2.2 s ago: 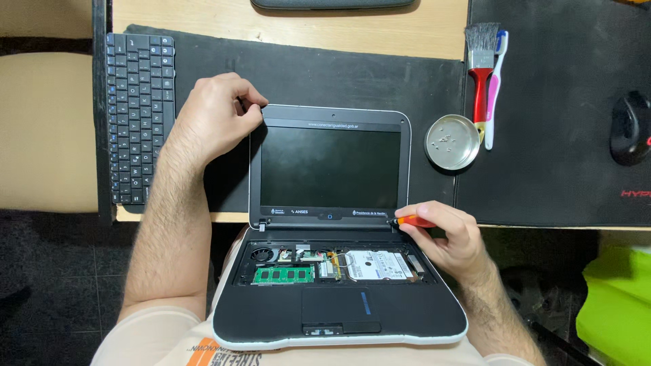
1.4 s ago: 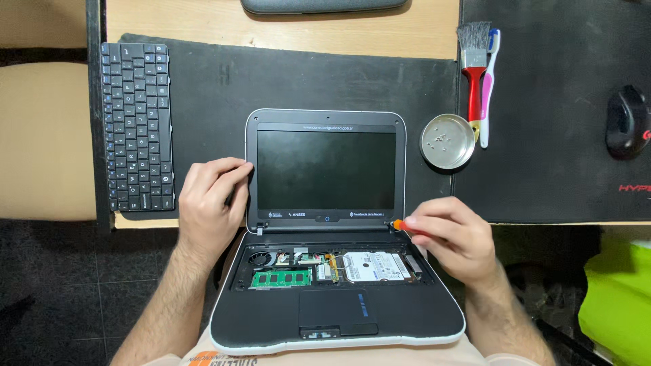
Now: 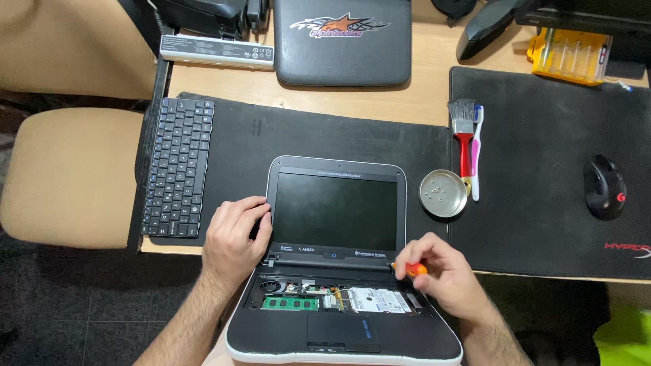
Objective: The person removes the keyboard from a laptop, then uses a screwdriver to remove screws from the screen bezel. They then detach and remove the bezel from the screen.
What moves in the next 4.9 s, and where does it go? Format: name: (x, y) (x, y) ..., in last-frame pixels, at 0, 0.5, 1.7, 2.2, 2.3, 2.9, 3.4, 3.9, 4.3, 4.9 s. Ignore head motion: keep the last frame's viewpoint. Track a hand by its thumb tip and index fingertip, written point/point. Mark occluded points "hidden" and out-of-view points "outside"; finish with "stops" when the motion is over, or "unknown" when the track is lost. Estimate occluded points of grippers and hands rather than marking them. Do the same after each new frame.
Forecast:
orange-red screwdriver: (412, 268) (410, 263) (423, 247) (502, 207) (496, 206) (320, 235) (280, 236) (276, 253) (265, 260) (270, 260)
left hand: (267, 211)/(267, 208) (266, 211)/(266, 208) (268, 210)/(271, 208) (232, 345)/(280, 355) outside outside outside (257, 219)/(239, 237) (265, 219)/(247, 229) (266, 219)/(249, 229)
right hand: (414, 281)/(414, 265) (428, 255)/(394, 258) (411, 251)/(405, 236) (498, 202)/(494, 200) (491, 203)/(489, 200) (310, 249)/(302, 224) (275, 249)/(265, 229) (272, 264)/(258, 249) (270, 261)/(256, 264) (269, 267)/(260, 267)

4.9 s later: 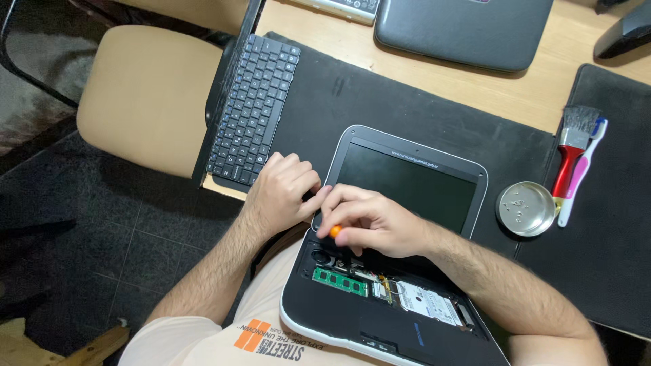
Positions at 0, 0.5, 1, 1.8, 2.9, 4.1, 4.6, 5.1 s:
orange-red screwdriver: (335, 232) (338, 228) (341, 233) (337, 230) (342, 210) (606, 212) (631, 229) (607, 248)
left hand: (330, 186)/(311, 192) (322, 180)/(305, 194) (319, 175)/(317, 179) (327, 178)/(319, 180) (328, 179)/(320, 181) (328, 177)/(315, 186) (328, 176)/(318, 183) (328, 175)/(319, 181)
right hand: (334, 239)/(322, 236) (343, 219)/(321, 218) (334, 247)/(326, 231) (341, 228)/(324, 234) (350, 207)/(323, 202) (567, 200)/(588, 198) (602, 209)/(622, 220) (586, 235)/(581, 228)

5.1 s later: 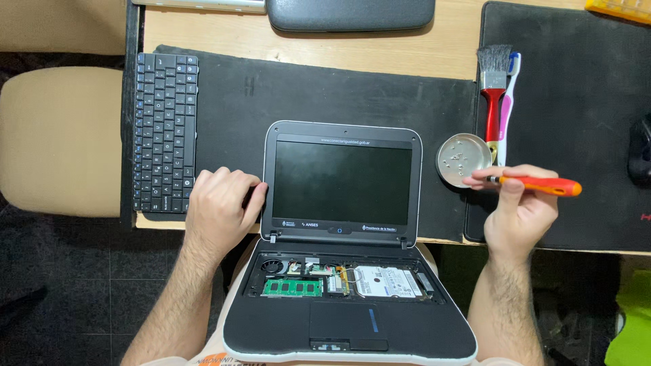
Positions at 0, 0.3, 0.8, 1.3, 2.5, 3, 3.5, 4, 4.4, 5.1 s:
orange-red screwdriver: (536, 185) (512, 191) (493, 195) (483, 193) (491, 186) (477, 151) (485, 105) (461, 106) (456, 109) (453, 112)
round metal screw dish: (464, 160) (464, 160) (464, 160) (464, 160) (466, 162) (462, 137) (462, 130) stops
left hand: (262, 182)/(254, 190) (261, 181)/(254, 190) (262, 183)/(259, 186) (262, 184)/(259, 186) (324, 163)/(319, 158) (372, 145)/(375, 130) stops
right hand: (514, 178)/(512, 171) (494, 189)/(489, 180) (438, 202)/(471, 193) (419, 203)/(462, 187) (443, 172)/(489, 170) (445, 155)/(476, 135) (468, 103)/(444, 102) (436, 115)/(467, 83) (432, 118)/(456, 89) (431, 118)/(455, 98)

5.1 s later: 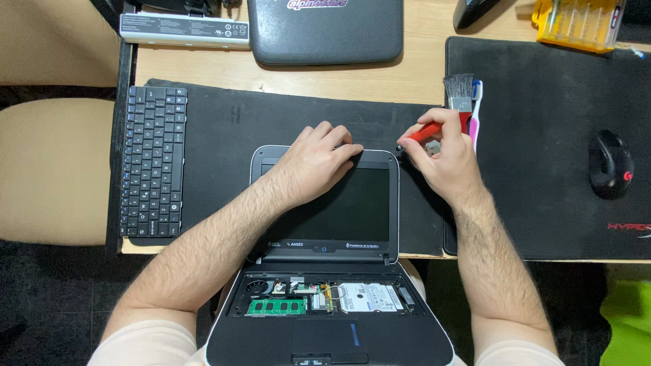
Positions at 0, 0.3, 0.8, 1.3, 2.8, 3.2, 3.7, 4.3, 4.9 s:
orange-red screwdriver: (422, 134) (416, 138) (418, 124) (419, 130) (423, 130) (354, 121) (370, 121) (359, 142) (366, 109)
left hand: (349, 163)/(354, 150) (349, 162)/(354, 150) (349, 162)/(354, 149) (364, 168)/(353, 148) (331, 170)/(328, 147) (269, 147)/(268, 148) (261, 142)/(268, 154) stops
right hand: (403, 140)/(422, 122) (399, 140)/(418, 128) (402, 130)/(424, 112) (402, 141)/(418, 113) (400, 140)/(431, 98) (337, 135)/(350, 92) (348, 135)/(367, 98) (339, 149)/(355, 132) (345, 124)/(358, 92)

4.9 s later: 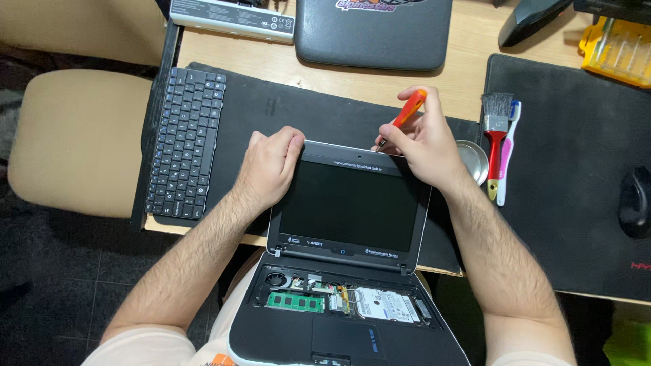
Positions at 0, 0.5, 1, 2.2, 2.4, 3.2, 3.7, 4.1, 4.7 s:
orange-red screwdriver: (405, 114) (406, 108) (360, 114) (358, 102) (360, 101) (327, 106) (318, 113) (330, 98) (288, 112)
left hand: (299, 134)/(303, 147) (299, 134)/(304, 145) (299, 134)/(304, 147) (300, 134)/(305, 147) (285, 138)/(302, 132) (277, 144)/(294, 147) (276, 144)/(292, 146) (275, 151)/(294, 138) (273, 169)/(281, 172)
right hand: (382, 127)/(399, 96) (379, 124)/(401, 93) (336, 128)/(358, 102) (337, 115)/(354, 93) (338, 115)/(357, 89) (304, 124)/(320, 98) (298, 128)/(315, 107) (310, 110)/(326, 87) (275, 139)/(276, 105)

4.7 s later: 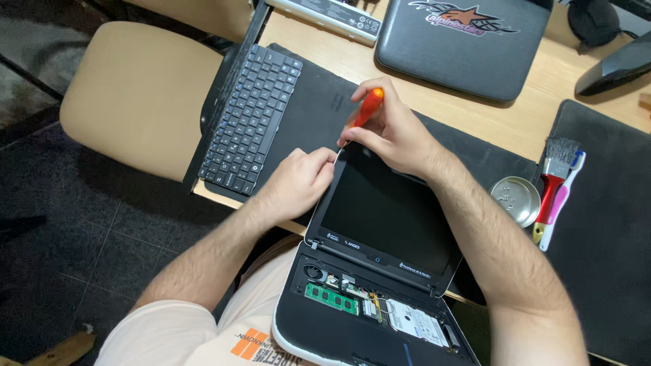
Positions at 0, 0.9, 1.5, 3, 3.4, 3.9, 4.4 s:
orange-red screwdriver: (364, 111) (368, 106) (372, 104) (380, 106) (364, 126) (423, 106) (520, 234)
left hand: (329, 162)/(333, 167) (330, 167)/(332, 171) (330, 166)/(333, 170) (338, 151)/(349, 145) (342, 152)/(352, 144) (353, 161)/(366, 139) (386, 166)/(366, 142)
right hand: (344, 134)/(354, 101) (351, 128)/(360, 104) (354, 126)/(366, 102) (361, 123)/(375, 105) (356, 138)/(362, 122) (399, 118)/(417, 99) (499, 219)/(528, 219)

